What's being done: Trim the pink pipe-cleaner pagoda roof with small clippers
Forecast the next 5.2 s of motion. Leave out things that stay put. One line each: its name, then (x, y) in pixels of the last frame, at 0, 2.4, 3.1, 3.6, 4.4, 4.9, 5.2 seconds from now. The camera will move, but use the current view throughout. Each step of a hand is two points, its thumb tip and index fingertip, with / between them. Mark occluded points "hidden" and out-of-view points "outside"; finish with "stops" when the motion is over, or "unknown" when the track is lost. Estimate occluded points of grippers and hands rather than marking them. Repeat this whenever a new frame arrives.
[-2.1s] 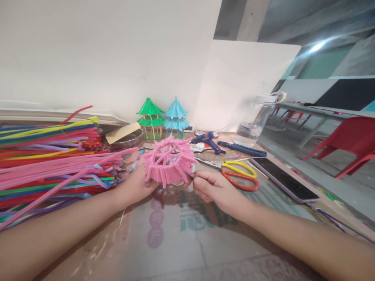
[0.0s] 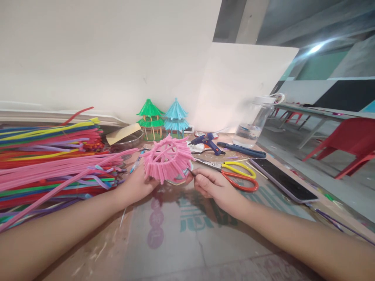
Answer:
pink pipe-cleaner pagoda: (168, 159) hidden (165, 163) (165, 164) stops
small dark clippers: (193, 174) (190, 196) (195, 174) (192, 173) (191, 179) stops
right hand: (195, 174)/(187, 186) (183, 203)/(178, 196) (198, 175)/(191, 183) (194, 175)/(185, 184) (191, 179)/(186, 191) stops

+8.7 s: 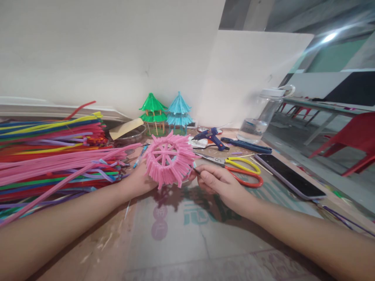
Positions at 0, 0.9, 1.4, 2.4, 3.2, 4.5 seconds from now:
pink pipe-cleaner pagoda: (170, 160) (170, 162) (171, 161) (170, 160) (178, 161) (173, 157)
left hand: (175, 176)/(179, 158) (172, 177)/(179, 164) (173, 178)/(178, 165) (174, 176)/(177, 167) (177, 175)/(179, 159) (174, 172)/(178, 163)

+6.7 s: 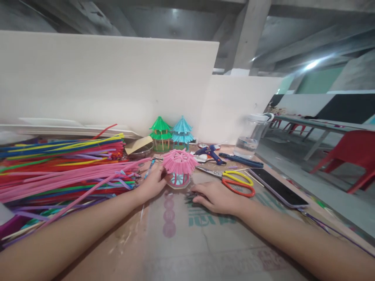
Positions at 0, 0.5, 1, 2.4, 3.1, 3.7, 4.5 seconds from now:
small dark clippers: (191, 196) (192, 196) (176, 212) (189, 175) stops
left hand: (170, 174)/(166, 176) (171, 176)/(168, 175) (174, 175)/(169, 172) (177, 176)/(179, 174) (179, 176)/(180, 173) stops
right hand: (192, 199)/(190, 195) (192, 200)/(192, 195) (177, 213)/(171, 206) (191, 174)/(187, 189) stops

